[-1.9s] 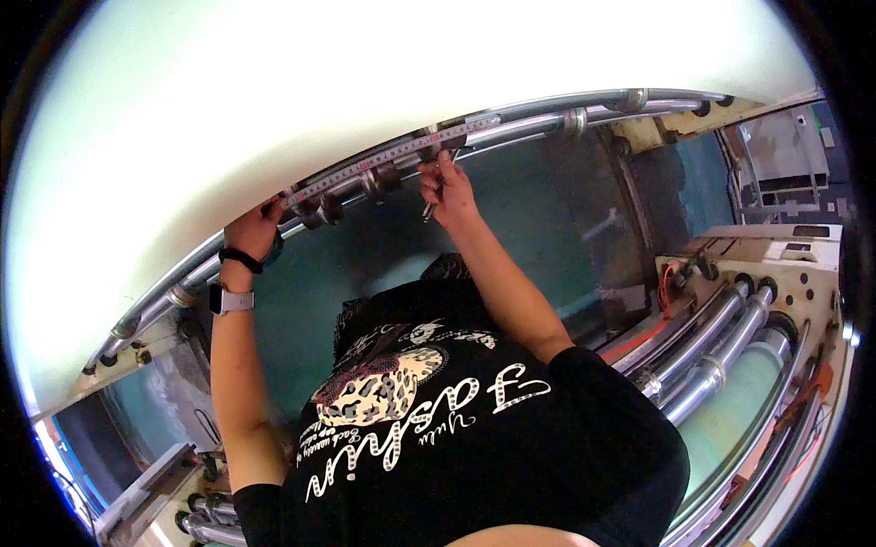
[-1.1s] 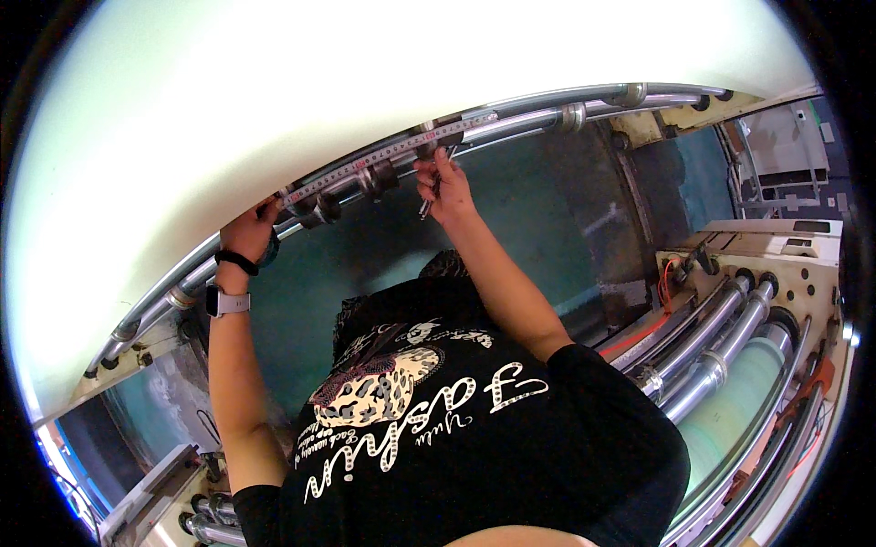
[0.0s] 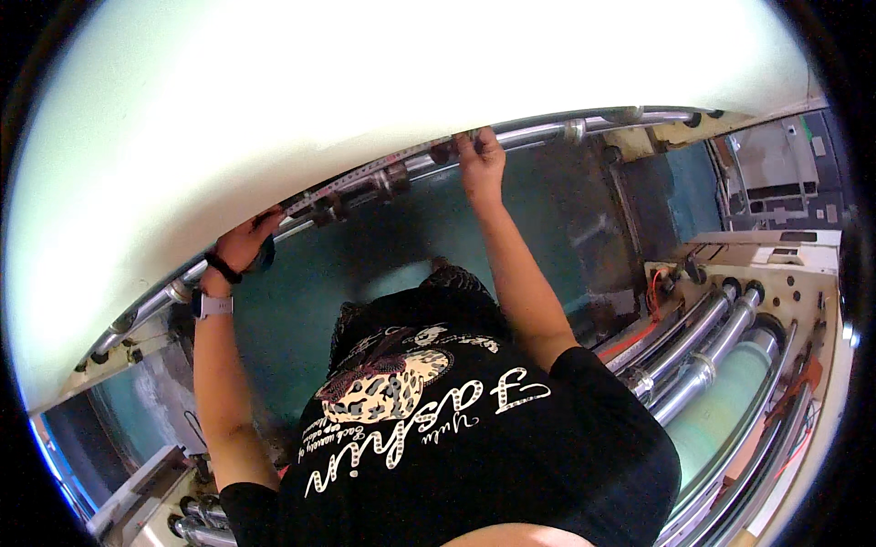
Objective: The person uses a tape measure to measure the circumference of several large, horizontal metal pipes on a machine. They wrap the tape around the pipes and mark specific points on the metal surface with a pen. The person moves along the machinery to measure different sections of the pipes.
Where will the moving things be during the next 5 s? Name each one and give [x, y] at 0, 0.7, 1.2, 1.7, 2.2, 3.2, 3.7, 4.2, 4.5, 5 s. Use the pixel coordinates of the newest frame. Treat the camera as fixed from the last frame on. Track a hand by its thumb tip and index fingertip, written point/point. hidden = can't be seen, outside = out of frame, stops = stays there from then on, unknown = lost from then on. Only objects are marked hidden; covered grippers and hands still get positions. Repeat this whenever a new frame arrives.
tape measure with green case: [359, 175] [348, 173] [352, 169] [350, 168] [350, 168] [353, 157] stops
long metal hex key: [475, 139] [481, 140] [482, 135] [481, 132] [484, 131] [482, 124] stops
left hand: [279, 220]/[277, 211] [290, 198]/[281, 179] [286, 195]/[277, 191] [287, 195]/[279, 195] [288, 196]/[281, 197] [298, 180]/[280, 190] [308, 178]/[281, 190] [308, 178]/[282, 192] [307, 180]/[288, 189] [309, 179]/[288, 185]

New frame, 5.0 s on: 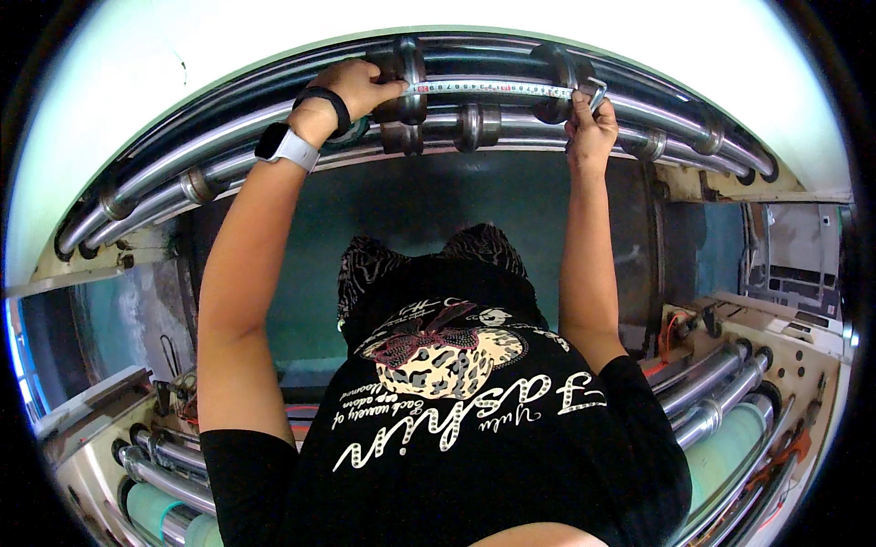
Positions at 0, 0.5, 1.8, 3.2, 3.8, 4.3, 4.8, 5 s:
long metal hex key: [595, 98] [546, 168] [522, 162] [593, 103] stops
large steel shaft collar: [561, 81] [561, 81] [583, 89] [571, 96] stops
left hand: [406, 89]/[374, 93] [396, 91]/[361, 97] [392, 93]/[353, 101] [407, 92]/[366, 103] [405, 92]/[368, 101] [405, 92]/[368, 100] [406, 91]/[372, 98] [398, 101]/[362, 104]
right hand: [577, 94]/[579, 101] [569, 126]/[567, 138] [555, 114]/[543, 123] [578, 99]/[576, 108] [579, 99]/[578, 107] [579, 99]/[578, 108] stops

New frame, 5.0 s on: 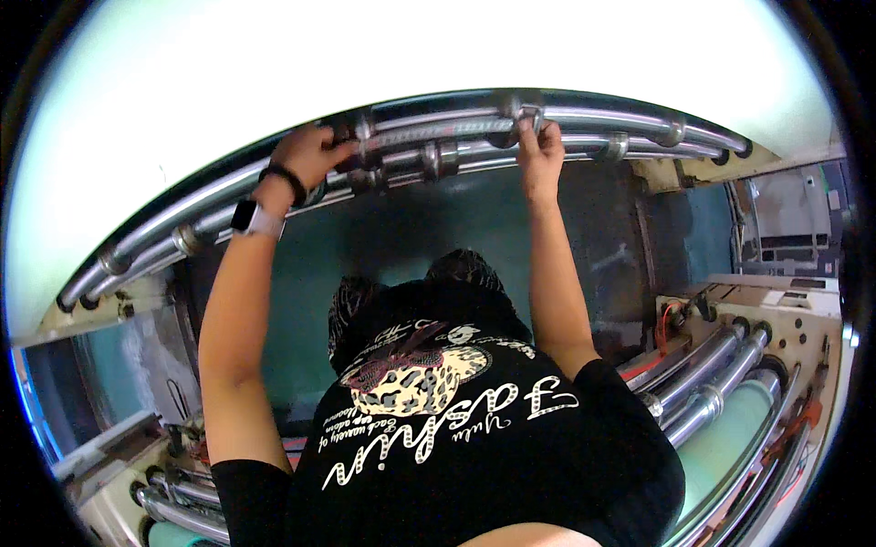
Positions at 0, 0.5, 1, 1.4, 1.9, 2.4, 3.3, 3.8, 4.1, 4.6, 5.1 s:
tape measure with green case: [424, 133] [399, 262] [413, 280] [399, 307] [385, 299] [389, 297] [304, 308] [300, 311] [316, 298] [319, 312] [314, 309]
long metal hex key: [538, 122] [556, 146] [533, 140] [524, 154] [529, 154] [530, 157] [510, 165] [512, 166] [511, 165] [517, 209] [423, 193]
left hand: [356, 148]/[325, 154] [356, 283]/[333, 287] [387, 308]/[370, 319] [380, 330]/[363, 342] [363, 322]/[348, 336] [372, 318]/[352, 325] [273, 315]/[257, 316] [267, 311]/[254, 317] [281, 304]/[262, 304] [290, 317]/[269, 320] [287, 311]/[266, 313]
right hand: [524, 123]/[530, 134] [553, 145]/[552, 155] [532, 149]/[536, 138] [530, 167]/[532, 151] [541, 159]/[536, 147] [531, 162]/[533, 152] [506, 163]/[513, 159] [504, 158]/[503, 159] [500, 160]/[498, 158] [512, 209]/[505, 207] [431, 182]/[430, 186]

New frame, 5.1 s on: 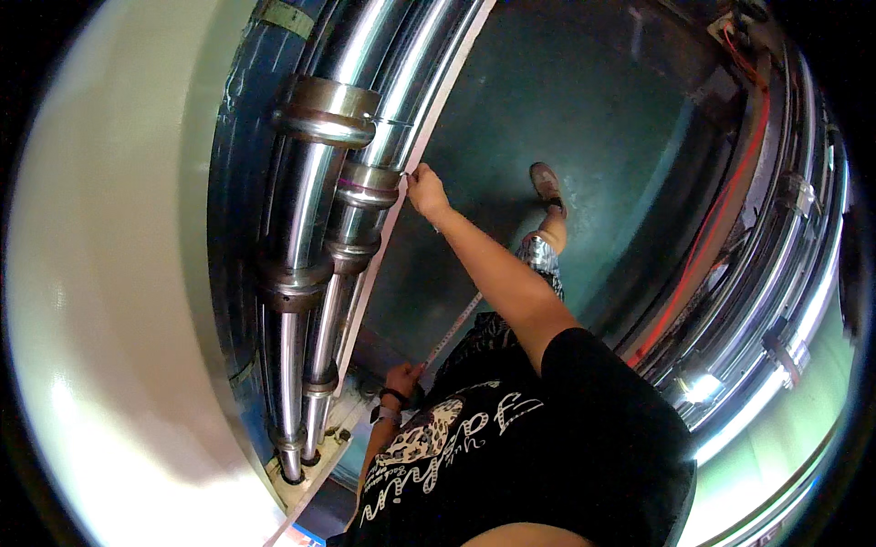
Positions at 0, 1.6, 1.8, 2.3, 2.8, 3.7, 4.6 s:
long metal hex key: [416, 189] [420, 198] [419, 214] [434, 173] [432, 176] [423, 188] [424, 189]
left hand: [423, 366]/[412, 378] [432, 364]/[424, 375] [434, 372]/[426, 379] [432, 374]/[425, 384] [437, 375]/[429, 388] [435, 367]/[424, 377] [436, 367]/[425, 378]

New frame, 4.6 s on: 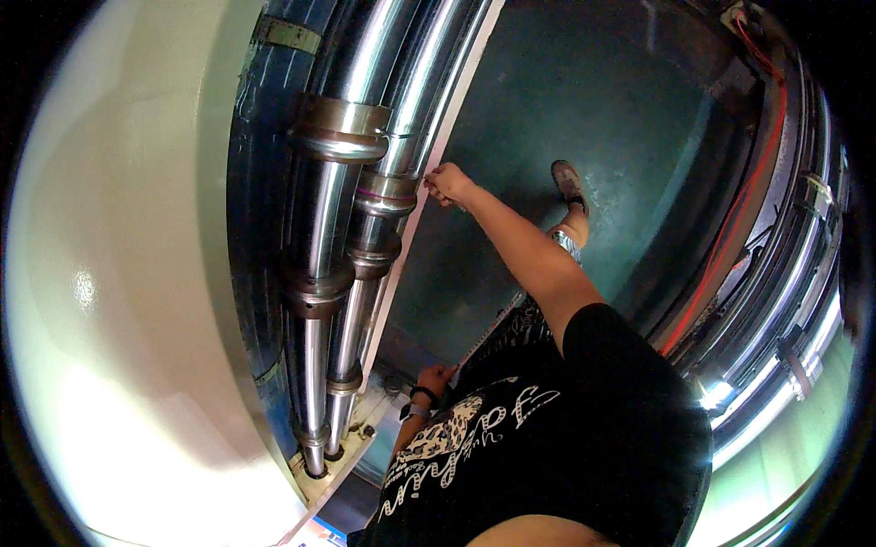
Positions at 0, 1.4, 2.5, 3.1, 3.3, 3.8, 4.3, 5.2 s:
long metal hex key: [443, 193] [450, 190] [430, 178] [441, 206] [444, 207] [431, 190] [428, 224] [427, 241]
right hand: [425, 176]/[426, 186] [427, 177]/[430, 186] [419, 185]/[429, 187] [427, 178]/[425, 187] [426, 178]/[427, 189] [426, 172]/[424, 184] [438, 178]/[434, 192] [400, 204]/[413, 196]

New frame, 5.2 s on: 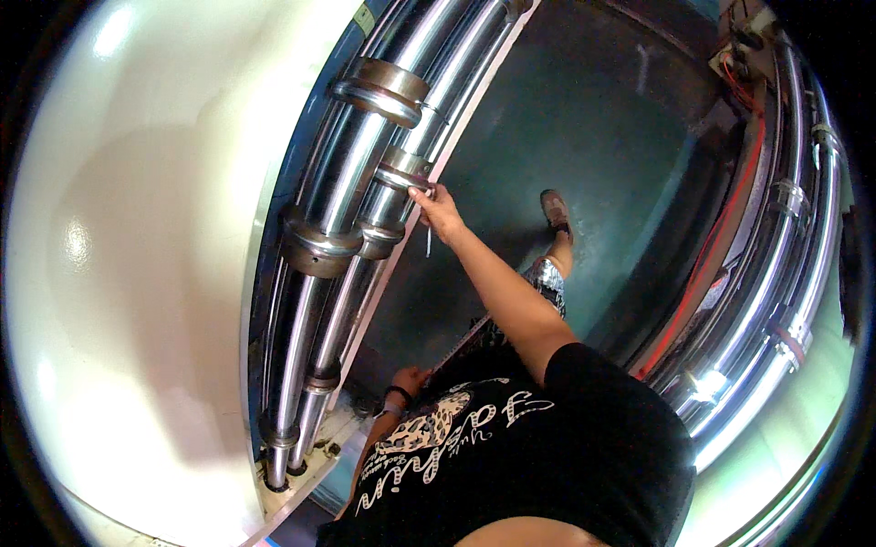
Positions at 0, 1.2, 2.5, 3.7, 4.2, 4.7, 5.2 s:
tape measure with green case: [454, 349] [460, 337] [505, 273] [489, 251] [462, 194] [456, 178] [406, 171]
long metal hex key: [430, 232] [430, 201] [462, 191] [470, 187] [537, 141] [525, 126] [514, 122]
steel shaft collar with purple line: [405, 172] [422, 140] [433, 139] [446, 139] [415, 124] stops
left hand: [432, 371]/[420, 380] [437, 364]/[424, 373] [501, 321]/[496, 338] [485, 292]/[483, 307] [443, 223]/[439, 224] [428, 221]/[425, 219] [407, 219]/[406, 220]
right hand: [411, 190]/[420, 190] [426, 148]/[435, 151] [429, 152]/[435, 152] [431, 147]/[446, 146] [499, 133]/[503, 135] [524, 129]/[526, 129] [514, 125]/[514, 123]

